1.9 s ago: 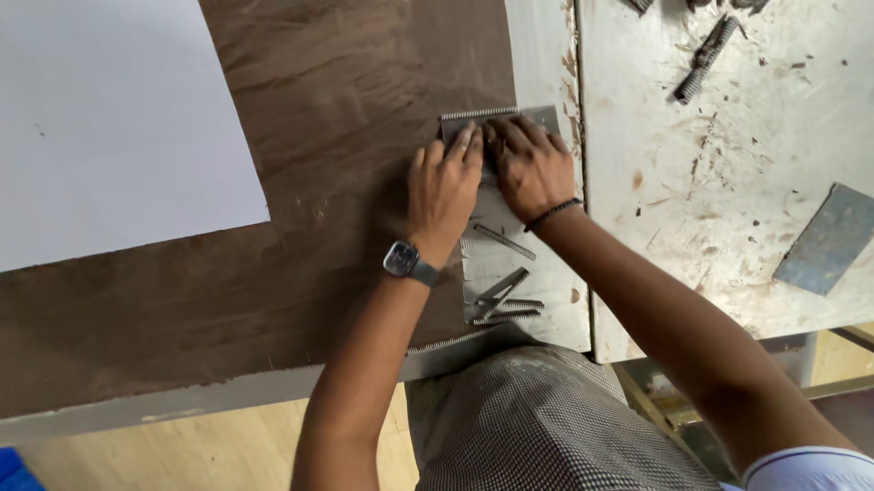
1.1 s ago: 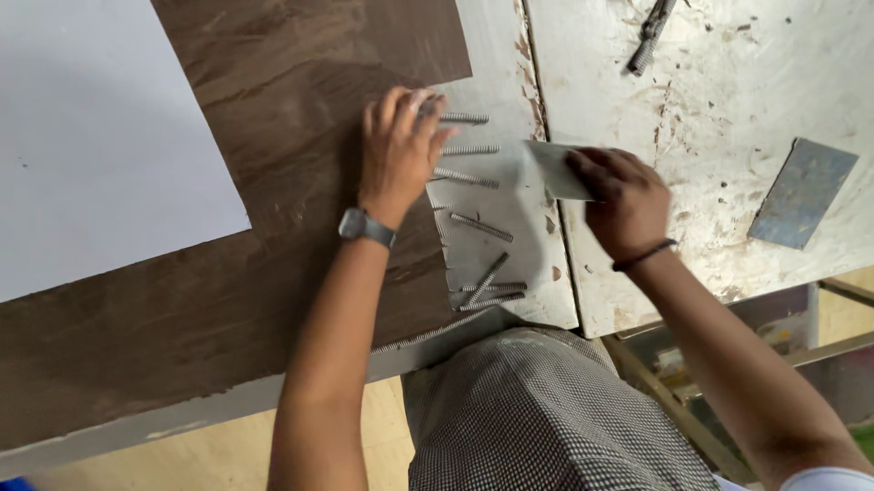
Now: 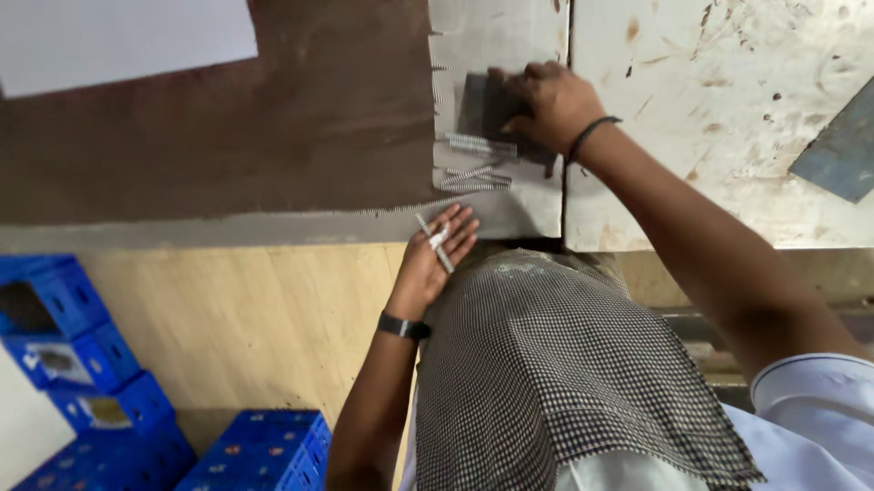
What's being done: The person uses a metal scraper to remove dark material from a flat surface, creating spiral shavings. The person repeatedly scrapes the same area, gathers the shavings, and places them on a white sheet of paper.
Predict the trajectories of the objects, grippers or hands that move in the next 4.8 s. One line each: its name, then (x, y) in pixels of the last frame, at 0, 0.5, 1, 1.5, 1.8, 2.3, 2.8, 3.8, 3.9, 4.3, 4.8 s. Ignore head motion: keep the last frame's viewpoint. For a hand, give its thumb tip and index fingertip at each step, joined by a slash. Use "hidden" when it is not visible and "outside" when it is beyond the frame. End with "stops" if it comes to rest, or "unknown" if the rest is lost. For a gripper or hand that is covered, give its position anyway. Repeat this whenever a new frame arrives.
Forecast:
dark metal scraper: (503, 116) (495, 165) (369, 95) (544, 81) (604, 93) (593, 151) (709, 66) outside outside outside outside
small bunch of striped chocolate curls: (475, 161) (460, 185) (314, 114) outside (162, 0) stops
left hand: (442, 222)/(455, 208) (443, 184)/(449, 180) (349, 90)/(337, 79) outside outside unknown
right hand: (511, 127)/(511, 86) (501, 169)/(498, 115) (397, 106)/(393, 75) (564, 93)/(576, 69) (621, 98)/(630, 80) (624, 147)/(626, 128) (696, 94)/(706, 70) outside outside outside outside

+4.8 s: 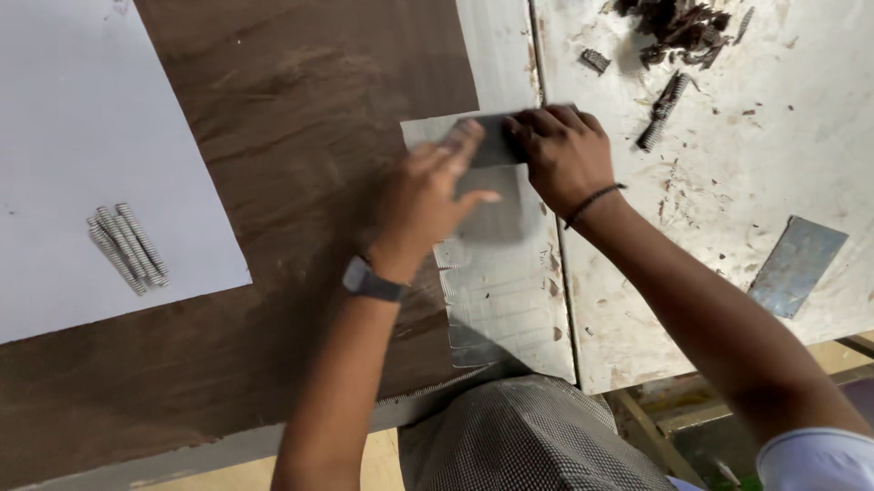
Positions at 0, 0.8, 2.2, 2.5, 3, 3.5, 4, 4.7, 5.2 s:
dark metal scraper: (508, 139) (463, 105) (492, 119) (483, 66) (441, 42) (492, 39) (432, 19) outside outside
left hand: (491, 192)/(477, 133) (403, 89)/(421, 63) (437, 62)/(434, 39) (461, 108)/(451, 57) (404, 66)/(415, 35) (444, 54)/(438, 3) (396, 38)/(400, 8) (423, 16)/outside (384, 7)/outside
right hand: (528, 139)/(507, 124) (477, 111)/(454, 91) (507, 96)/(484, 85) (485, 65)/(478, 59) (445, 45)/(433, 30) (500, 25)/(487, 22) (434, 21)/(421, 0) outside outside

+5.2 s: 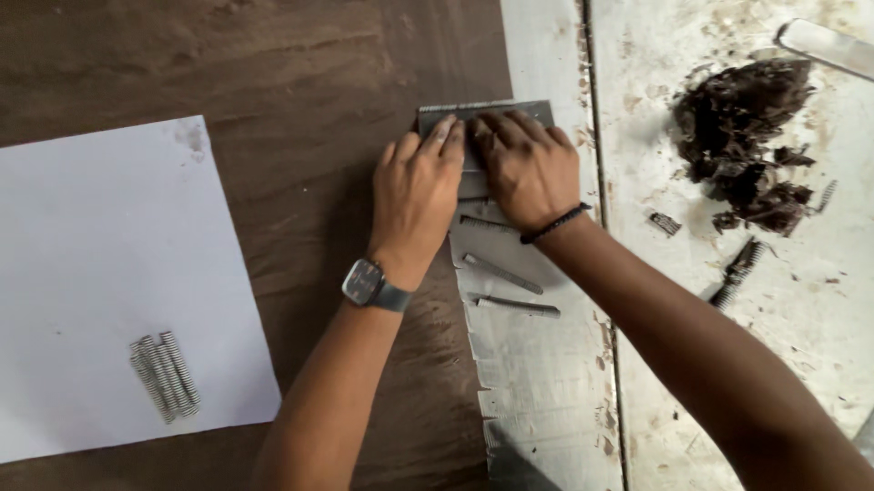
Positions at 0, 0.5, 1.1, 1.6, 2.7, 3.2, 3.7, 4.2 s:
dark metal scraper: (485, 136) (486, 114) (474, 106) (475, 65) (460, 38) (547, 58) (596, 134) (487, 7)
left hand: (447, 154)/(454, 125) (453, 77)/(456, 53) (440, 121)/(447, 93) (413, 48)/(439, 11) (417, 19)/outside outside outside (468, 37)/outside
right hand: (487, 137)/(480, 118) (507, 106)/(496, 96) (481, 118)/(472, 90) (491, 57)/(479, 44) (478, 28)/(469, 16) (582, 53)/(554, 46) (633, 134)/(605, 112) (496, 13)/(487, 0)

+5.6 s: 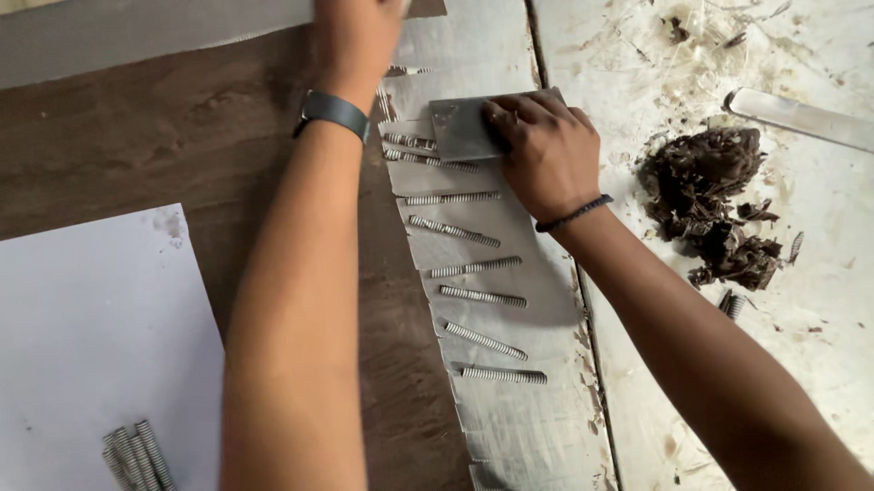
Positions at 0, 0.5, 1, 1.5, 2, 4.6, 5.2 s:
dark metal scraper: (492, 125) (450, 38) outside outside outside (514, 289) outside
large bunch of striped chocolate curls: (472, 266) (472, 266) (472, 266) (472, 266) (472, 266) (480, 312) outside

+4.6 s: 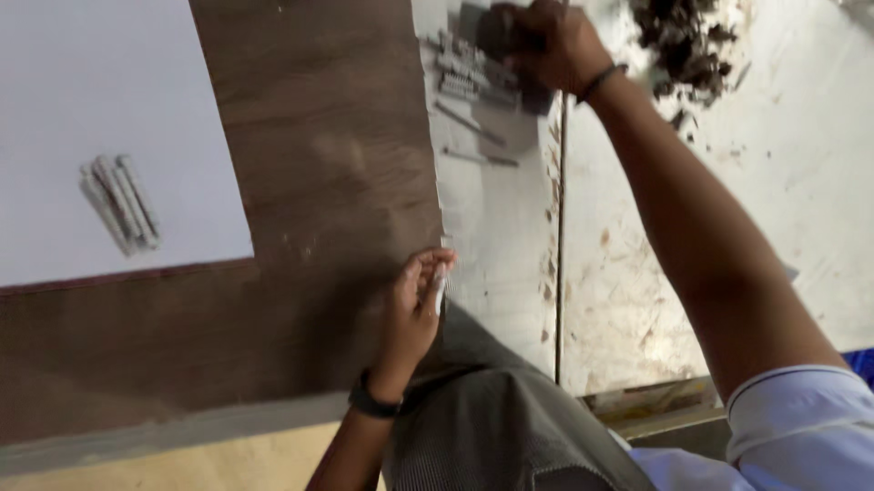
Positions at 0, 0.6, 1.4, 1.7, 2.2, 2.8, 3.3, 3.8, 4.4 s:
dark metal scraper: (512, 55) (533, 309) (507, 426) (511, 322) (567, 330) stops
large bunch of striped chocolate curls: (475, 85) (482, 272) (387, 394) (377, 456) (424, 411) (413, 412) (440, 386) (463, 426) (443, 440)
single striped chocolate curl: hidden hidden (474, 304) (474, 304) (474, 304) (469, 298) (472, 447) hidden hidden
left hand: (442, 269)/(449, 256) (440, 260)/(443, 245) (321, 292)/(408, 270) (296, 331)/(422, 282) (330, 328)/(434, 288) (324, 349)/(413, 303) (370, 312)/(451, 267) (378, 322)/(474, 295) (362, 358)/(455, 300)
right hand: (512, 84)/(504, 36) (503, 258)/(520, 219) (554, 312)/(564, 295) (542, 274)/(548, 261) (573, 275)/(589, 257) (481, 270)/(479, 259) (450, 370)/(448, 350) (507, 331)/(493, 314) (461, 381)/(456, 363)

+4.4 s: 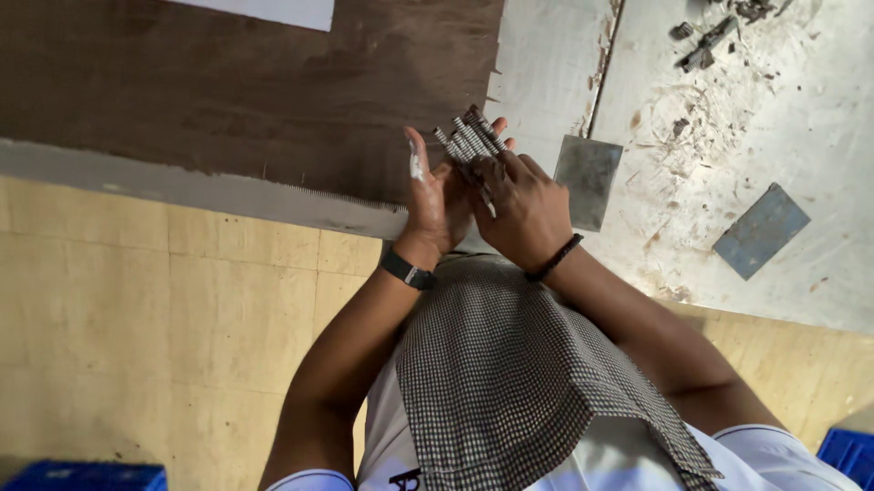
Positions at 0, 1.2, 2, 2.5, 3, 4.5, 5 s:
dark metal scraper: (587, 183) (603, 194) (613, 204) (538, 195) (466, 256) outside hidden
large bunch of striped chocolate curls: (470, 143) hidden outside stops
right hand: (479, 189)/(481, 164) (597, 192)/(630, 134) (583, 214)/(650, 164) (536, 209)/(536, 205) (441, 263)/(449, 232) outside unknown

